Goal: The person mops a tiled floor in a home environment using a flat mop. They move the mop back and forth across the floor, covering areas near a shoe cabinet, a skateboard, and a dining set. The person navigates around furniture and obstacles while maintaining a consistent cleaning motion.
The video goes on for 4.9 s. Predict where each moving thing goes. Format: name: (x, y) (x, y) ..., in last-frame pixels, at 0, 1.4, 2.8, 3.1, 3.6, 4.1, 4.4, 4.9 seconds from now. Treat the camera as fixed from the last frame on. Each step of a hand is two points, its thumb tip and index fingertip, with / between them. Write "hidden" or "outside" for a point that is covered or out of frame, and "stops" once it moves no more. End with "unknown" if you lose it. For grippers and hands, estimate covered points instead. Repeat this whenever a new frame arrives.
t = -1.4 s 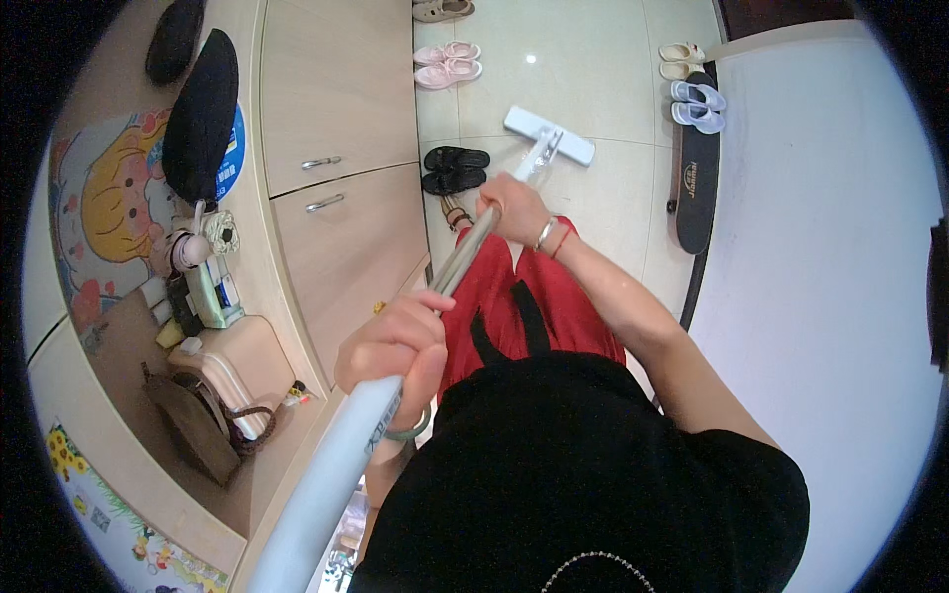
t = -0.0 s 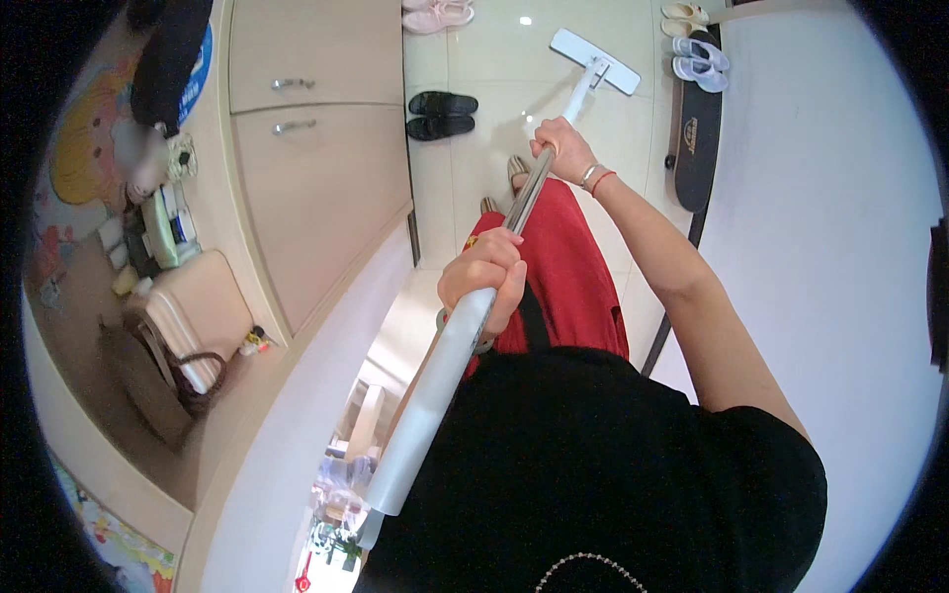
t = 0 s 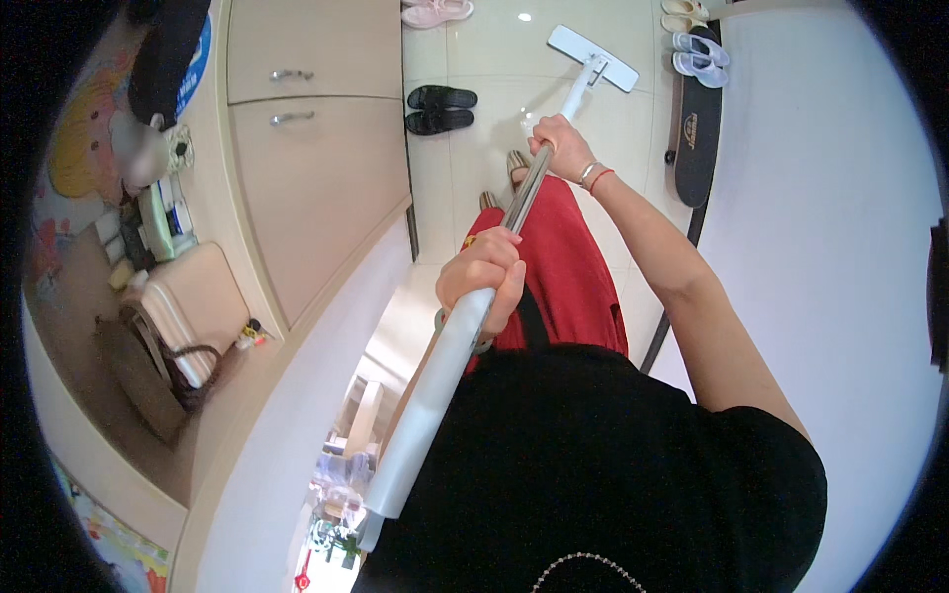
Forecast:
flat mop with light blue and steel handle: (525, 197) (545, 348) (485, 382) (544, 280) (486, 352) (499, 340) (591, 221) (496, 331)
left hand: (519, 264)/(506, 286) (562, 455)/(551, 471) (491, 482)/(476, 490) (543, 369)/(531, 384) (478, 451)/(467, 464) (487, 446)/(476, 455) (602, 298)/(592, 316) (483, 433)/(470, 448)
right hand: (535, 154)/(537, 154) (531, 290)/(539, 286) (494, 322)/(496, 319) (551, 221)/(549, 221) (498, 297)/(495, 299) (510, 283)/(508, 280) (589, 172)/(586, 173) (505, 277)/(501, 277)

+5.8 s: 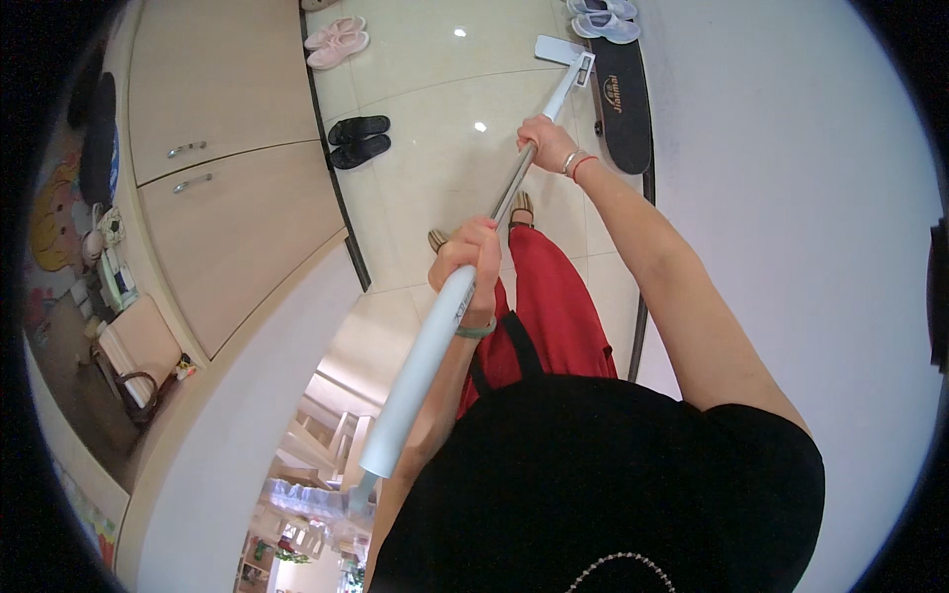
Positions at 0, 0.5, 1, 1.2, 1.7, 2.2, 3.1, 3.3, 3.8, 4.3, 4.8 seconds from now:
flat mop with light blue and steel handle: (513, 184) (395, 344) (417, 368) (471, 344) (534, 331) (491, 331) (484, 362) (548, 346) (530, 311) (377, 342) (464, 359)
left hand: (486, 244)/(481, 259) (361, 451)/(356, 462) (373, 473)/(369, 477) (429, 434)/(421, 441) (524, 412)/(514, 422) (484, 428)/(464, 440) (502, 503)/(464, 494) (565, 444)/(539, 442) (520, 401)/(502, 405) (355, 472)/(333, 480) (469, 484)/(436, 477)
right hand: (526, 149)/(523, 147) (414, 293)/(415, 291) (438, 327)/(442, 322) (491, 309)/(496, 305) (540, 293)/(542, 293) (493, 285)/(500, 289) (482, 306)/(484, 308) (549, 300)/(553, 301) (539, 270)/(543, 272) (397, 281)/(400, 283) (475, 298)/(479, 301)

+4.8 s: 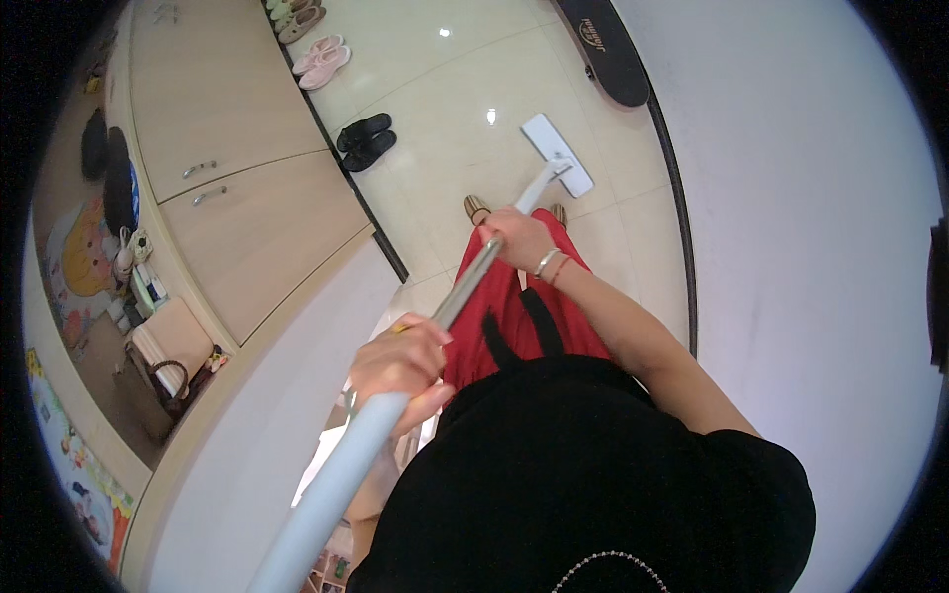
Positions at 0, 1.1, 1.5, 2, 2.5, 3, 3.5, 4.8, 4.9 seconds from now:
flat mop with light blue and steel handle: (472, 277) (346, 263) (362, 257) (438, 154) (410, 262) (425, 119) (382, 278) (378, 323) (383, 324)
left hand: (463, 390)/(426, 387) (293, 362)/(277, 377) (314, 358)/(299, 366) (400, 214)/(379, 225) (366, 371)/(362, 391) (395, 166)/(390, 183) (340, 371)/(335, 393) (336, 419)/(341, 435) (342, 420)/(348, 439)
right hand: (491, 234)/(496, 237) (381, 221)/(386, 222) (402, 214)/(403, 213) (469, 128)/(467, 121) (429, 230)/(437, 227) (443, 99)/(440, 98) (416, 235)/(413, 234) (409, 279)/(413, 275) (412, 280)/(414, 276)

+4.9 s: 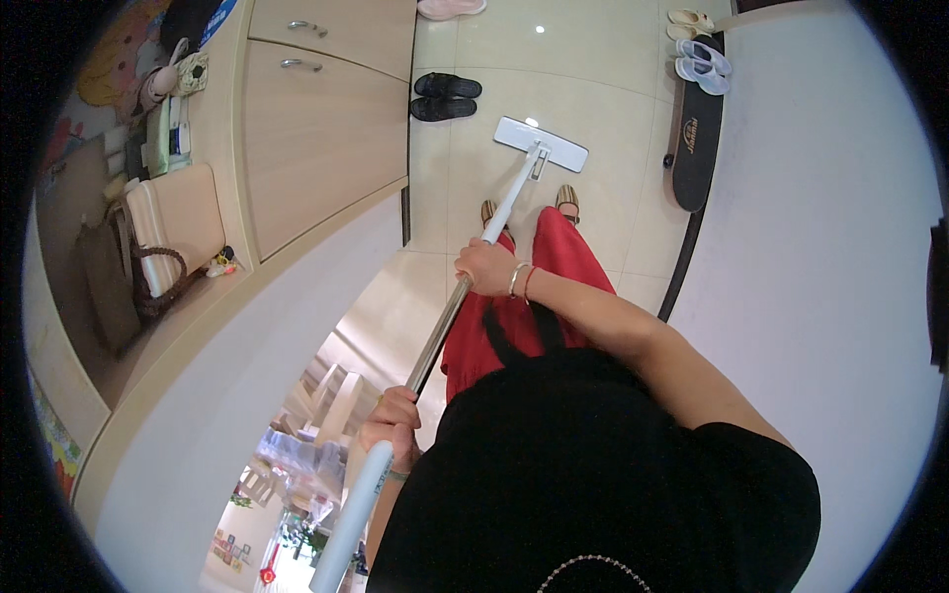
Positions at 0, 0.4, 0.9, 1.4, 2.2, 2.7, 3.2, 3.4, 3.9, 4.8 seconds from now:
flat mop with light blue and steel handle: (445, 319) (545, 204) (470, 290) (487, 300) (466, 288) (427, 348) (555, 204) (504, 265) (448, 343) (450, 339)
left hand: (406, 419)/(402, 437) (534, 272)/(524, 283) (445, 381)/(434, 397) (464, 399)/(456, 413) (438, 381)/(426, 393) (397, 442)/(390, 454) (551, 284)/(539, 296) (485, 350)/(474, 363) (423, 443)/(414, 455) (423, 426)/(415, 445)
right hand: (464, 276)/(466, 274) (555, 166)/(551, 166) (493, 242)/(488, 242) (501, 251)/(503, 248) (489, 241)/(485, 240) (451, 297)/(456, 293) (567, 169)/(563, 167) (523, 219)/(519, 215) (466, 296)/(466, 294) (473, 284)/(471, 282)

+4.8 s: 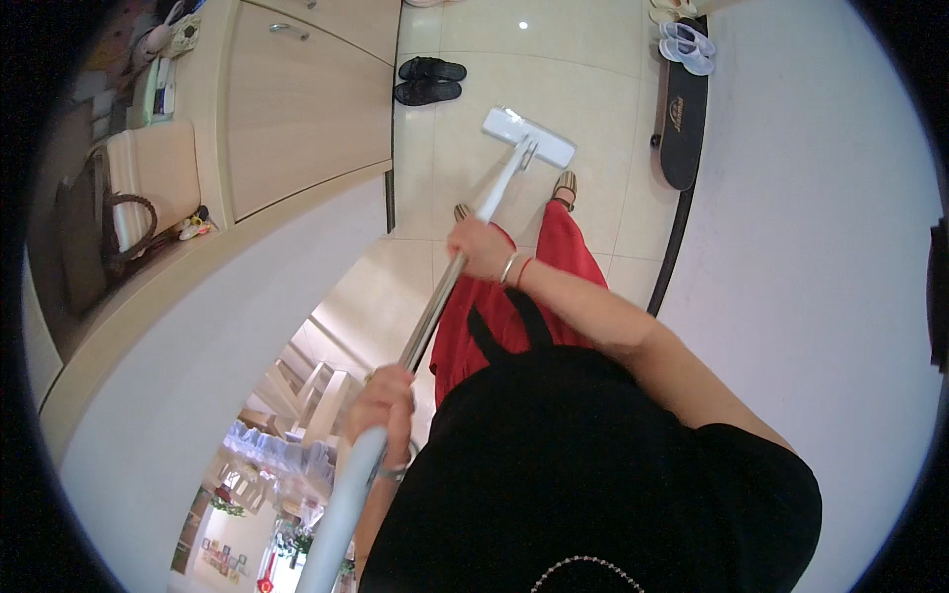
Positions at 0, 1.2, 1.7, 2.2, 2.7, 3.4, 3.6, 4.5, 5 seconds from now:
flat mop with light blue and steel handle: (437, 301) (457, 273) (442, 313) (526, 239) (409, 394) (415, 398) (454, 333) (390, 442) (424, 433)
left hand: (406, 390)/(397, 414) (433, 364)/(418, 376) (418, 407)/(407, 420) (520, 323)/(511, 340) (400, 473)/(394, 486) (402, 472)/(396, 480) (444, 414)/(435, 427) (375, 511)/(379, 521) (417, 520)/(417, 521)
right hand: (462, 251)/(460, 250) (485, 226)/(481, 226) (467, 260)/(466, 259) (535, 188)/(533, 189) (421, 334)/(420, 334) (437, 338)/(431, 336) (467, 268)/(466, 268) (401, 392)/(401, 391) (436, 380)/(436, 377)

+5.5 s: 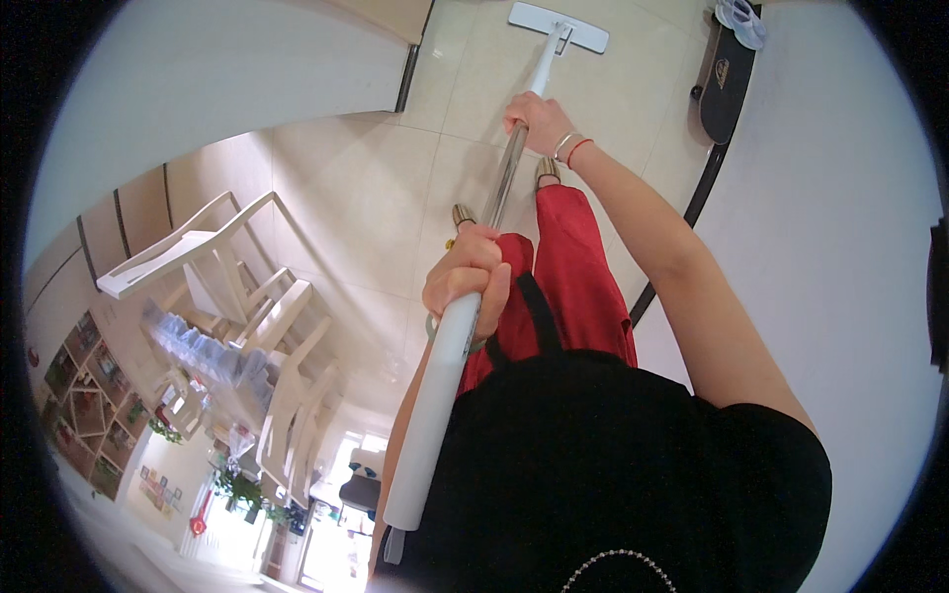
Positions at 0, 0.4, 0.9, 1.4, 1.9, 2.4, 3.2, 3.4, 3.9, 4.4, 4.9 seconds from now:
flat mop with light blue and steel handle: (506, 175) (405, 324) (402, 350) (600, 159) (563, 230) (454, 344) (666, 247) (669, 262) (635, 311) (498, 330) (469, 357)
left hand: (496, 266)/(486, 285) (379, 427)/(368, 443) (376, 468)/(368, 471) (623, 240)/(607, 254) (570, 325)/(551, 342) (434, 450)/(421, 461) (683, 322)/(676, 335) (688, 339)/(683, 350) (645, 392)/(638, 404) (484, 436)/(466, 449) (490, 497)/(467, 498)
right hand: (510, 136)/(511, 131) (427, 266)/(426, 264) (428, 294)/(426, 291) (594, 123)/(592, 122) (567, 180)/(567, 180) (469, 287)/(470, 287) (654, 202)/(656, 203) (657, 215)/(658, 216) (626, 258)/(629, 260) (507, 269)/(512, 276) (461, 285)/(467, 289)

